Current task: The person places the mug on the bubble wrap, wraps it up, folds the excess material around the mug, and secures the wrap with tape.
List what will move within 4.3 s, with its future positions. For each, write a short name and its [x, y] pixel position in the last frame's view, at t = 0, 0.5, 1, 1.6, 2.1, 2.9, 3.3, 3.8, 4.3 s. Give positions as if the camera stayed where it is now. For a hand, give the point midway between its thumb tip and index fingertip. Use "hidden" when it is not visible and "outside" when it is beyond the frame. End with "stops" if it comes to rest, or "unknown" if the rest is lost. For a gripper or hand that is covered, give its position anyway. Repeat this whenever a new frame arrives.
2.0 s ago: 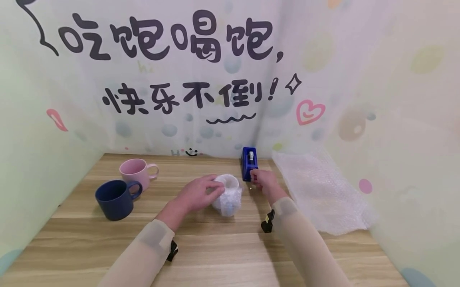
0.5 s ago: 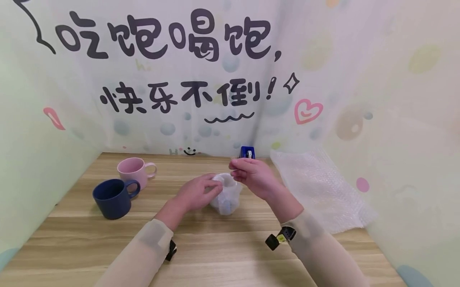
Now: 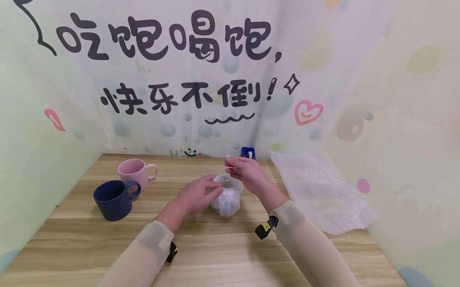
strip of clear tape: [227, 172] [226, 172] [226, 173] [227, 174] [225, 179] [223, 181] hidden hidden hidden
right hand: [225, 161] [224, 160] [223, 161] [224, 162] [223, 168] [222, 175] stops

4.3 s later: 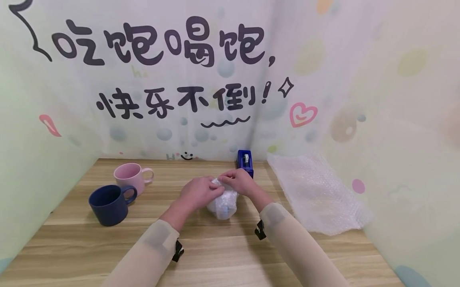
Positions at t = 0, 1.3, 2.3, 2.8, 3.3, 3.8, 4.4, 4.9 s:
white bubble-wrapped mug: [223, 201] [221, 197] [218, 194] [219, 183] [220, 165] stops
left hand: [223, 188] [217, 179] [207, 189] [208, 181] [210, 171] [215, 171] [211, 181] [201, 195]
right hand: [218, 178] [224, 205] [231, 198] [230, 186] [229, 170] [229, 167] [245, 173] [294, 190]

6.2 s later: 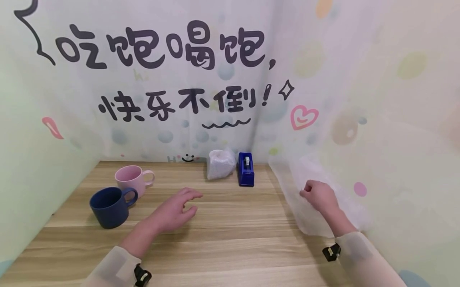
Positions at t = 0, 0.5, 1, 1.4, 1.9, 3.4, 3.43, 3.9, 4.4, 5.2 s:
clear bubble wrap sheet: [316, 195] [304, 176] [266, 164] [229, 194] [215, 226] [215, 222] stops
left hand: [199, 201] [197, 197] [189, 182] [179, 173] [186, 223] [135, 180] [130, 179] [111, 197] [110, 199] [107, 195]
right hand: [303, 194] [297, 183] [273, 194] [256, 217] [246, 229] unknown

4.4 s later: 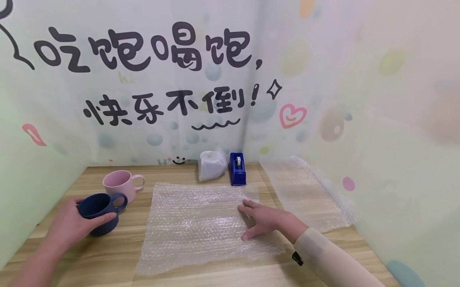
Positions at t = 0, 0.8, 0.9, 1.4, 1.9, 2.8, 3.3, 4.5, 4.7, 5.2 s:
navy blue mug: [98, 214] [97, 211] [99, 206] [175, 188] [212, 198] [219, 201] [219, 203] stops
left hand: [98, 206] [94, 201] [100, 196] [177, 183] [212, 192] [219, 196] [219, 197] [219, 202] stops

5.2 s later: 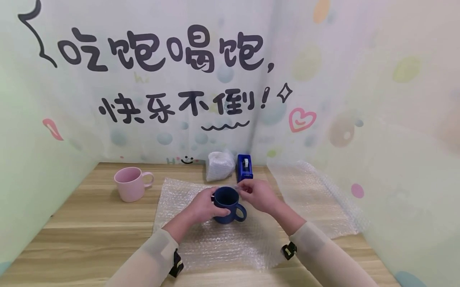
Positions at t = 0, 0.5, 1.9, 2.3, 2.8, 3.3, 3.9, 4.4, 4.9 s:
clear bubble wrap sheet: [218, 226] [218, 226] [216, 227] [223, 229] [225, 229] [227, 229] [228, 229] [230, 227] [234, 228]
left hand: [227, 202] [227, 202] [190, 181] [219, 189] [223, 200] [218, 210] [221, 207] [218, 204] [217, 205]
right hand: [236, 191] [232, 199] [233, 200] [234, 200] [236, 202] [233, 201] [231, 202] [228, 197] [227, 195]

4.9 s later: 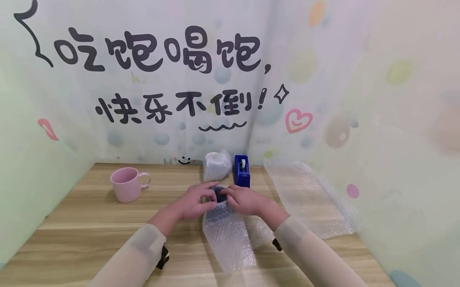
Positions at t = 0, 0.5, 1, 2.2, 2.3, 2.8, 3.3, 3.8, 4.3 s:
clear bubble wrap sheet: [231, 227] [230, 228] [228, 223] [219, 209] [218, 207] [220, 202] [221, 202] [219, 206] [219, 206]
right hand: [224, 195] [224, 194] [224, 263] [215, 202] [215, 197] [219, 193] [224, 192] [223, 202] [221, 206]

